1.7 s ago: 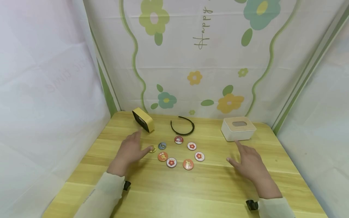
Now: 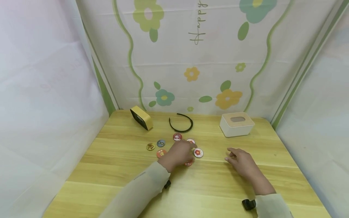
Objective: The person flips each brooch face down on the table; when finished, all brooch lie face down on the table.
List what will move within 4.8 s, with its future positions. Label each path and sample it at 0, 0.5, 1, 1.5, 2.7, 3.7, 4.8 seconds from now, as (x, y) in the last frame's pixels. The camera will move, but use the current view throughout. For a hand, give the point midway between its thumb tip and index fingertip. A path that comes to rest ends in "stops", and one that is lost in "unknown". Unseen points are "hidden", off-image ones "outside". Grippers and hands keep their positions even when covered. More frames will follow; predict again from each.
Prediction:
white brooch with red flower: (198, 153) (202, 153) (206, 156) (212, 158) (222, 162) (228, 158) (231, 159)
left hand: (196, 154) (200, 158) (203, 159) (208, 161) (219, 164) (223, 160) (228, 159)
right hand: (228, 155) (224, 157) (221, 158) (221, 160) (225, 163) (232, 158) (234, 161)

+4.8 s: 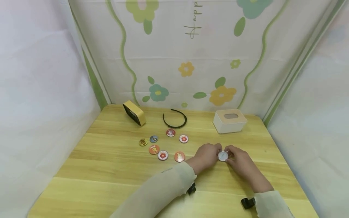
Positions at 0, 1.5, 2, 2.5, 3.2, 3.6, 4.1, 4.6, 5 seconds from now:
white brooch with red flower: (184, 139) (184, 139) (184, 139) (184, 139) (184, 139) (184, 139) (187, 141) (198, 147) (208, 153)
left hand: (221, 155) (228, 159) (228, 160) (228, 160) (189, 136) (180, 144) (187, 143) (198, 150) (207, 155)
right hand: (226, 158) (234, 158) stops

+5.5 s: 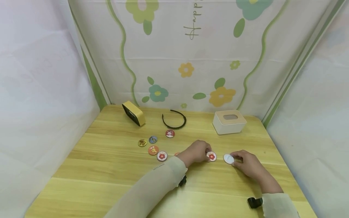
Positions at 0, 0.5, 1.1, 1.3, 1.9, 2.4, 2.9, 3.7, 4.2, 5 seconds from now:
left hand: (211, 158) (212, 159) (212, 161) (212, 161) (211, 156) (211, 154) (211, 158) (210, 160) (195, 155) (177, 161)
right hand: (232, 160) (217, 159) (214, 159) (214, 160) (216, 153) (215, 156) stops

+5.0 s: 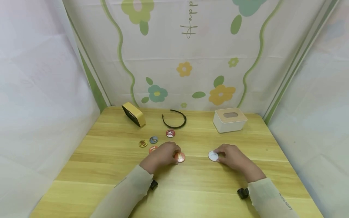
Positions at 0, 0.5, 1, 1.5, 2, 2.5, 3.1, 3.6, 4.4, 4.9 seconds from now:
orange cartoon brooch: (180, 157) (189, 157) (197, 155) stops
left hand: (178, 161) (186, 160) (194, 158) (197, 155) (197, 156) (197, 156) (197, 155) (197, 152) (196, 151) (196, 155)
right hand: (216, 157) (216, 157) (216, 157) (216, 157) (213, 156) (201, 158) (199, 156) (201, 151) (200, 154) (200, 155)

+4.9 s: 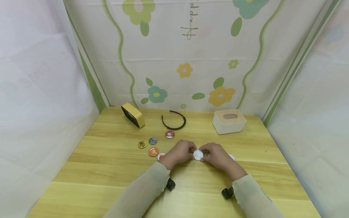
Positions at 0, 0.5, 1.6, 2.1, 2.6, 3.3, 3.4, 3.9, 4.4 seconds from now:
dark red cartoon brooch: (170, 134) (170, 134) (170, 134) (171, 134) (174, 140) (183, 151) stops
left hand: (196, 156) (196, 157) (170, 136) (171, 137) (174, 143) (182, 154) stops
right hand: (200, 157) (200, 157) (200, 157) (200, 157) (200, 157) (200, 156) (200, 157) (198, 155) (186, 157)

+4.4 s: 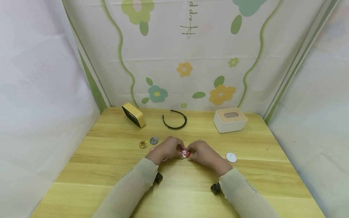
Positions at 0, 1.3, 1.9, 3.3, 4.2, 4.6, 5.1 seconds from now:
white brooch with red flower: (165, 159) (165, 159) (165, 159) (165, 159) (165, 155) (169, 152) (170, 151)
left hand: (184, 156) (182, 152) (183, 154) (168, 147) (164, 159) (169, 156) (170, 154)

